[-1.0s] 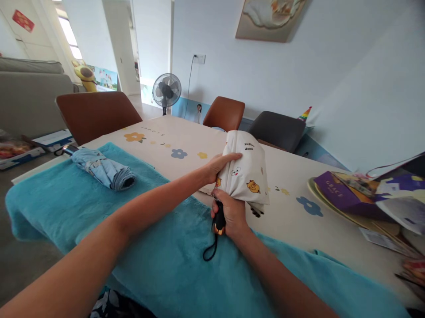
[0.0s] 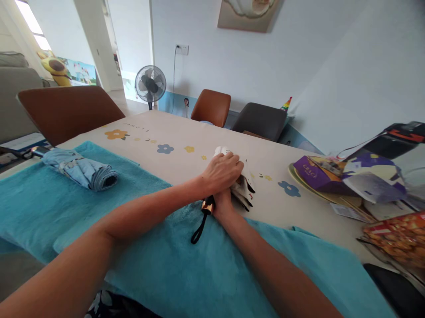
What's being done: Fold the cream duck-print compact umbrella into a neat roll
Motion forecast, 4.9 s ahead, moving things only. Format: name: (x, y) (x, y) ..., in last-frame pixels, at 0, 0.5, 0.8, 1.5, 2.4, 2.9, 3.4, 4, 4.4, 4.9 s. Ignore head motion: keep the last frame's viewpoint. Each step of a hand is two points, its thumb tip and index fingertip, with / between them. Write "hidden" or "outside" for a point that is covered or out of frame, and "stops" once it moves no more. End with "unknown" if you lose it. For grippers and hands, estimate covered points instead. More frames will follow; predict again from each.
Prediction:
cream duck-print compact umbrella: (228, 179) (223, 169) (222, 169) (217, 170) (223, 169) (222, 159) (228, 168) (226, 179) (227, 179) (220, 170)
left hand: (236, 168)/(237, 172) (202, 139)/(204, 142) (200, 141)/(208, 127) (183, 153)/(186, 151) (228, 147)/(225, 144) (222, 137)/(224, 137) (225, 146)/(228, 154) (231, 182)/(237, 173) (220, 158)/(231, 152) (202, 136)/(204, 137)
right hand: (209, 170)/(204, 173) (213, 168)/(210, 181) (224, 166)/(213, 181) (206, 181)/(209, 185) (200, 188)/(201, 201) (197, 179)/(199, 174) (201, 181)/(200, 186) (207, 175)/(206, 180) (205, 179)/(206, 182) (216, 169)/(206, 182)

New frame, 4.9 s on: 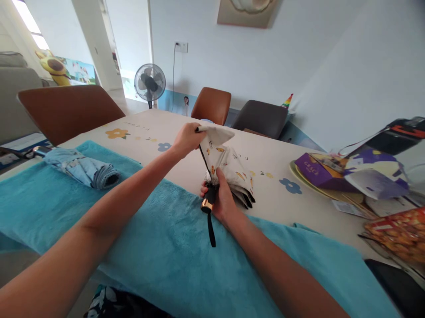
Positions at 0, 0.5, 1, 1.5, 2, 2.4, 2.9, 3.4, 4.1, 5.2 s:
cream duck-print compact umbrella: (222, 168) (218, 170) (217, 174) (218, 174) (223, 165) (224, 156) (227, 157) (225, 177) (227, 177) (221, 170)
left hand: (203, 134)/(205, 135) (185, 138)/(190, 135) (225, 173)/(231, 170) (221, 163)/(221, 154) (226, 147)/(223, 145) (224, 134)/(230, 137) (227, 134)/(231, 136) (233, 189)/(239, 164) (216, 163)/(223, 156) (185, 157)/(184, 156)
right hand: (217, 167)/(207, 180) (208, 177)/(210, 182) (205, 177)/(206, 182) (204, 179)/(205, 184) (202, 183)/(205, 196) (198, 182)/(200, 191) (199, 181)/(196, 187) (210, 171)/(210, 180) (206, 179)/(209, 183) (209, 178)/(210, 184)

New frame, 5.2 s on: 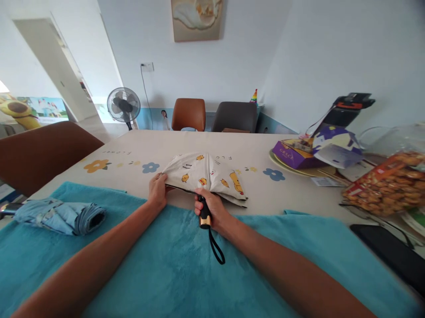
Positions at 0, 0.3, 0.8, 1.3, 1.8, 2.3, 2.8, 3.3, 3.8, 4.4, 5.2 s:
cream duck-print compact umbrella: (205, 178) (207, 178) (210, 181) (210, 174) (204, 172) (214, 178) (214, 184) (212, 179) (209, 175) (206, 174) (207, 180)
left hand: (169, 175)/(169, 174) (168, 177)/(167, 171) (213, 181)/(217, 171) (198, 149)/(201, 150) (193, 148)/(204, 154) (208, 161)/(201, 149) (213, 185)/(223, 174) (188, 155)/(189, 148) (178, 146)/(178, 144) (176, 144)/(176, 140) (216, 180)/(216, 170)
right hand: (196, 190)/(198, 196) (198, 189)/(199, 196) (196, 193)/(198, 199) (190, 200)/(196, 211) (186, 196)/(187, 196) (192, 194)/(194, 199) (201, 184)/(196, 193) (192, 187)/(195, 195) (206, 178)/(198, 194) (199, 181)/(197, 191) unknown

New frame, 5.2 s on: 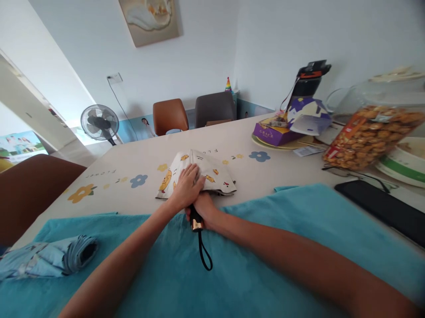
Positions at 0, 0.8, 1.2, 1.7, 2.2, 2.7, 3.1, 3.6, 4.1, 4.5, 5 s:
cream duck-print compact umbrella: (195, 179) (188, 174) (184, 171) (206, 178) (203, 179) (198, 179) (190, 173) (193, 180) stops
left hand: (202, 177)/(201, 167) (172, 152)/(177, 151) (167, 149)/(174, 147) (204, 174)/(196, 157) (200, 177)/(204, 173) (172, 161)/(176, 156) (150, 155)/(154, 147) (151, 157)/(159, 162) (158, 173)/(161, 167) (158, 179)/(159, 174) (196, 175)/(194, 163)

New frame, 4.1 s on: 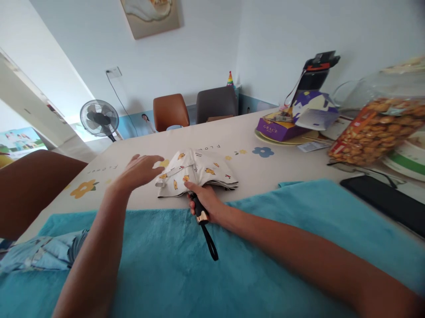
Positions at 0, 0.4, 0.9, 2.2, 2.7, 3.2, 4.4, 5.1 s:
cream duck-print compact umbrella: (195, 177) (196, 177) (197, 176) (194, 171) (204, 180) (208, 181) (194, 176) (195, 178)
left hand: (162, 168)/(164, 163) (161, 174)/(162, 169) (199, 170)/(197, 158) (184, 154)/(197, 158) (213, 182)/(206, 162) (207, 169)/(212, 167) (154, 179)/(155, 173) (167, 178)/(174, 171)
right hand: (185, 183)/(190, 192) (185, 190)/(189, 195) (185, 194)/(189, 197) (175, 200)/(173, 206) (188, 182)/(189, 192) (184, 187)/(187, 194) (185, 190)/(185, 196) (183, 190)/(185, 198)

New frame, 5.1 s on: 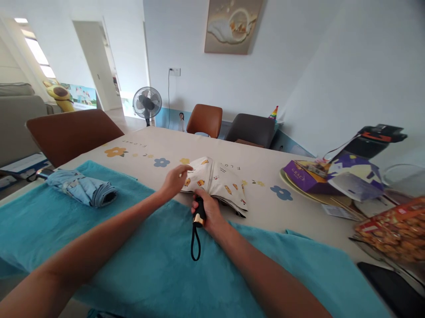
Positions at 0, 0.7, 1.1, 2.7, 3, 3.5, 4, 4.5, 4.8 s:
cream duck-print compact umbrella: (210, 185) (211, 181) (206, 178) (222, 190) (222, 190) (216, 181) (213, 185) stops
left hand: (186, 173)/(194, 170) (200, 153)/(205, 156) (195, 152)/(207, 158) (228, 196)/(232, 198) (252, 203)/(254, 194) (200, 157)/(201, 159) (185, 169)/(185, 170) (181, 166)/(182, 168) (180, 174)/(182, 171)
right hand: (195, 190)/(195, 196) (188, 202)/(189, 215) (183, 198)/(183, 208) unknown

